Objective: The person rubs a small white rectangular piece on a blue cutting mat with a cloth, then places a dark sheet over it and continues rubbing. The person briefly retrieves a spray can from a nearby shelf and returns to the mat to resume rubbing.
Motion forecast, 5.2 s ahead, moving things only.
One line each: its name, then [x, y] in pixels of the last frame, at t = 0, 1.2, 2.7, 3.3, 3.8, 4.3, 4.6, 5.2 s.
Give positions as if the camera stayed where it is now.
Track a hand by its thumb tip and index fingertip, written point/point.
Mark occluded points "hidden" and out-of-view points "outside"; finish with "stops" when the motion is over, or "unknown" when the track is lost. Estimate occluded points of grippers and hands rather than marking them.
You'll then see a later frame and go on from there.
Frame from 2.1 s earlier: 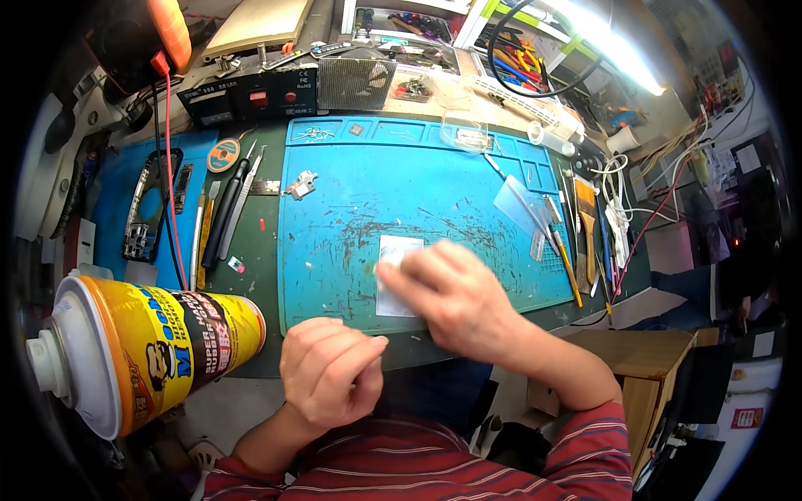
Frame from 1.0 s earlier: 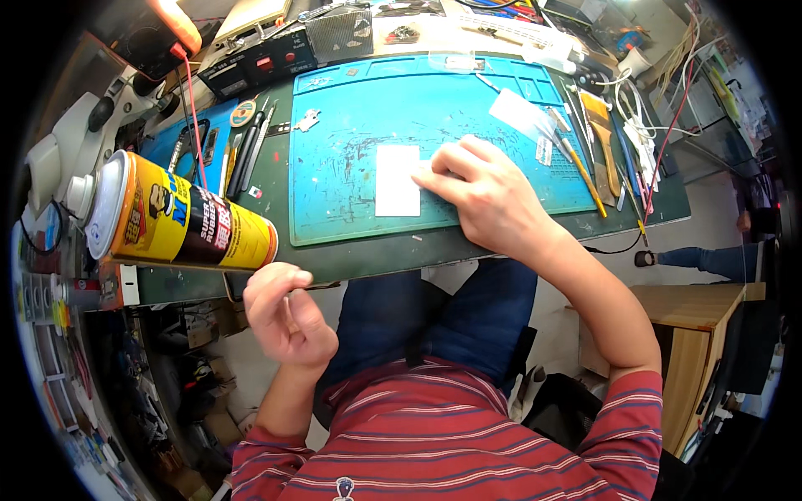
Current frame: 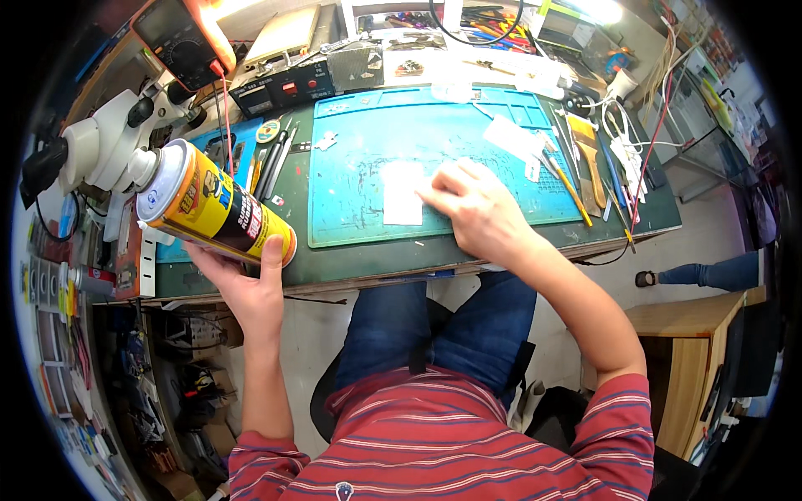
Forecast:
yellow spray can: [219, 208] outside outside hidden hidden hidden hidden hidden
crumpled stained white cloth: [424, 187] hidden hidden hidden hidden hidden [509, 148] [509, 148]
left hand: [268, 236]/[186, 222] outside outside unknown
right hand: [451, 217]/[422, 198] [394, 322]/[404, 318] [268, 434]/[288, 429] [321, 454]/[343, 451] [337, 492]/[364, 492] [407, 210]/[445, 212] [413, 243]/[452, 223] [405, 212]/[425, 152]

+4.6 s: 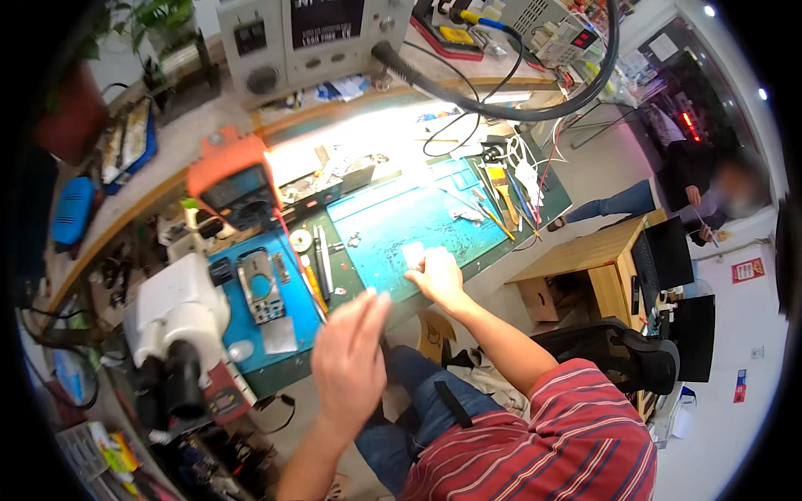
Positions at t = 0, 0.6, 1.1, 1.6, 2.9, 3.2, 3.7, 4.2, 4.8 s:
small white rectangular plate: [414, 256] [397, 237] [410, 197] [432, 197] [425, 260] [457, 234] [460, 225] [443, 239] [473, 225]
dark sandpaper sheet: hidden [360, 320] [396, 224] [420, 194] [409, 246] [413, 240] [403, 255] [397, 252] [401, 258]
left hand: [358, 334]/[375, 303] [324, 351]/[331, 331] [378, 253]/[401, 223] [403, 201]/[424, 169] [382, 279]/[385, 259] [432, 258]/[422, 225] [409, 287]/[425, 259] [448, 259]/[439, 250] [435, 266]/[431, 236]
right hand: [410, 278]/[429, 257] [403, 262]/[399, 215] [409, 215]/[402, 199] [441, 192]/[435, 186] [437, 250]/[430, 247] [465, 230]/[459, 225] [464, 232]/[454, 220] [450, 248]/[439, 239] [473, 228]/[467, 219]

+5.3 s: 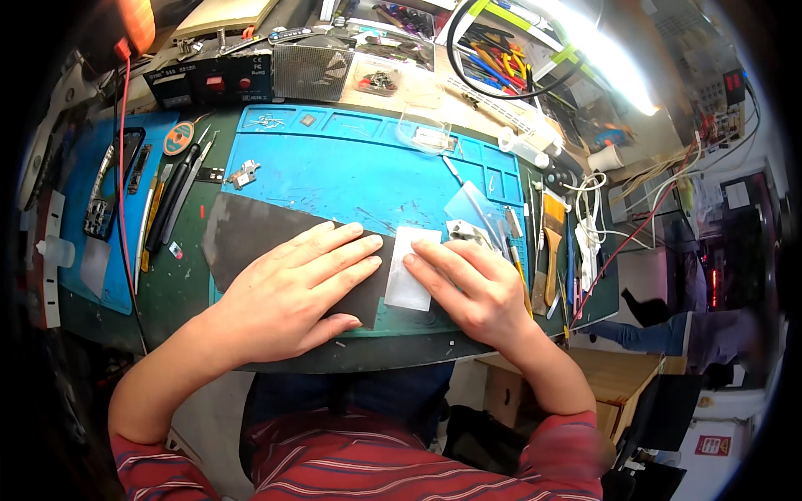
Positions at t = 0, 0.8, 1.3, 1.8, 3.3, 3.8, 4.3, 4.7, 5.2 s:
small white rectangular plate: [412, 268] [430, 273] [416, 273] [423, 271] [428, 276] [428, 290] [430, 275] [431, 260] [427, 295]
right hand: [440, 288]/[413, 256] [445, 284]/[423, 263] [431, 299]/[408, 262] [421, 310]/[412, 258] [429, 314]/[418, 265] [429, 320]/[417, 272] [429, 309]/[422, 261] [428, 301]/[422, 252] [426, 324]/[415, 276]

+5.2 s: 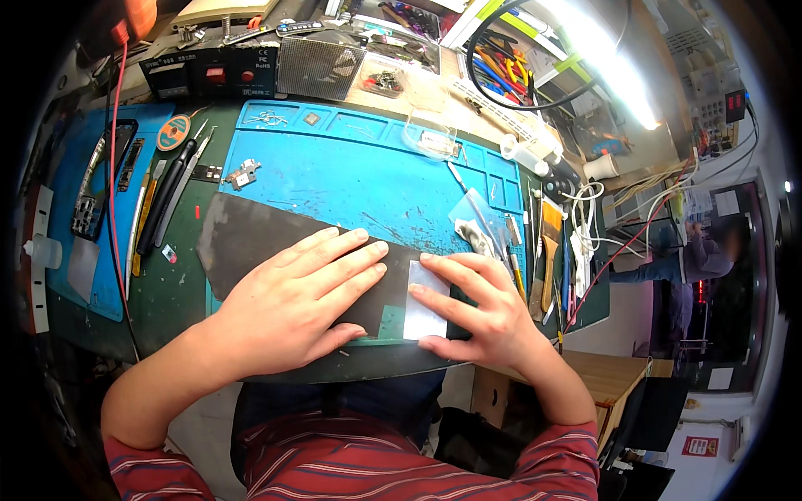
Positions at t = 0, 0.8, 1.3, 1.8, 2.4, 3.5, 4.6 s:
small white rectangular plate: [427, 301] [427, 263] [425, 266] [425, 284] [427, 274] [442, 308] [461, 293]
dark sandpaper sheet: [302, 261] [306, 244] [305, 243] [306, 244] [307, 244] [319, 236] [314, 240]
left hand: [350, 332]/[376, 266] [352, 306]/[377, 245] [354, 305]/[375, 246] unknown
right hand: [425, 330]/[416, 282] [423, 304]/[421, 253] [423, 308]/[414, 257] [423, 317]/[415, 268] [424, 307]/[418, 258] [489, 261]/[393, 281] [460, 331]/[455, 262]

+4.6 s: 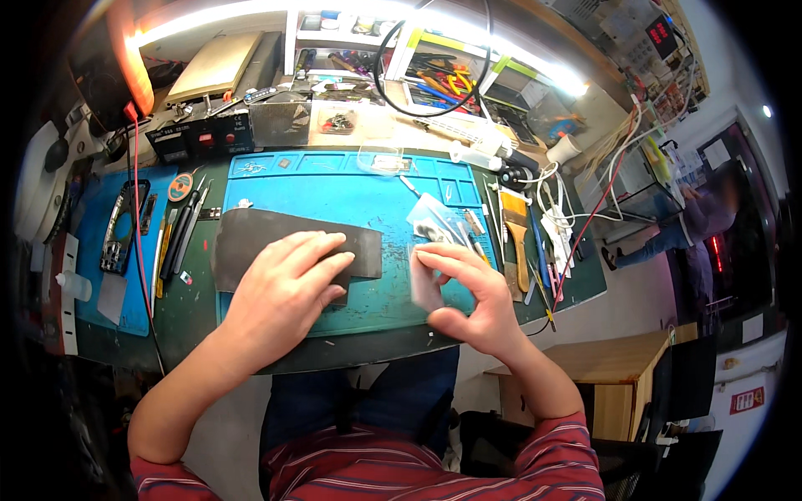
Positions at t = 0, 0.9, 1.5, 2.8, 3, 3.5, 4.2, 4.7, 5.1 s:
small white rectangular plate: [425, 281] [394, 285] [390, 274] [391, 285] [391, 268] [391, 251] [399, 271] [401, 276] [399, 258]
left hand: [331, 288]/[348, 254] [329, 305]/[353, 267] unknown
right hand: [428, 313]/[417, 257] [396, 321]/[386, 263] [395, 312]/[389, 256] [395, 316]/[387, 259] [395, 309]/[388, 253] [393, 291]/[390, 238] [402, 295]/[391, 244] stops

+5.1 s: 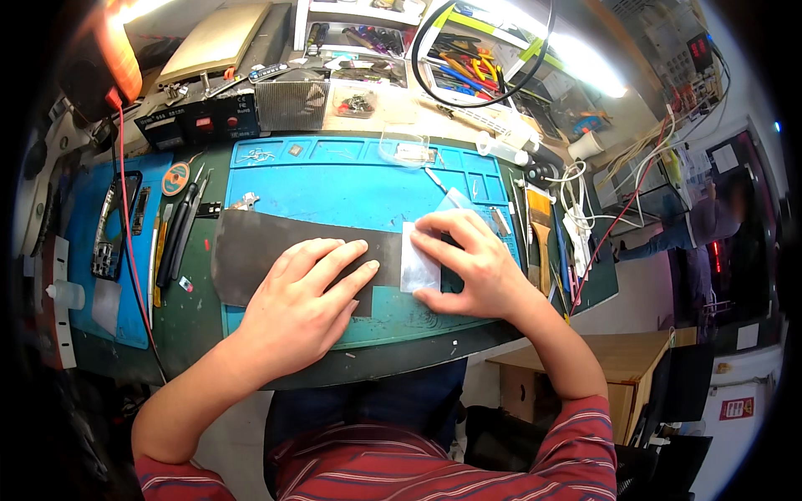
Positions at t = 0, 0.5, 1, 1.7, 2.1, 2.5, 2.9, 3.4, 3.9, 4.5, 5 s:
small white rectangular plate: [421, 258] [420, 261] [476, 287] [452, 332] [429, 363] [447, 349] [460, 332] [438, 392] [421, 271] [414, 258] [416, 252]
right hand: [425, 298]/[415, 243] [423, 302]/[417, 248] [531, 258]/[436, 262] [496, 290]/[404, 319] [456, 319]/[389, 349] [492, 307]/[407, 337] [511, 292]/[422, 311] [461, 393]/[428, 379] [434, 293]/[421, 266] [430, 281]/[413, 257] [433, 276]/[416, 250]

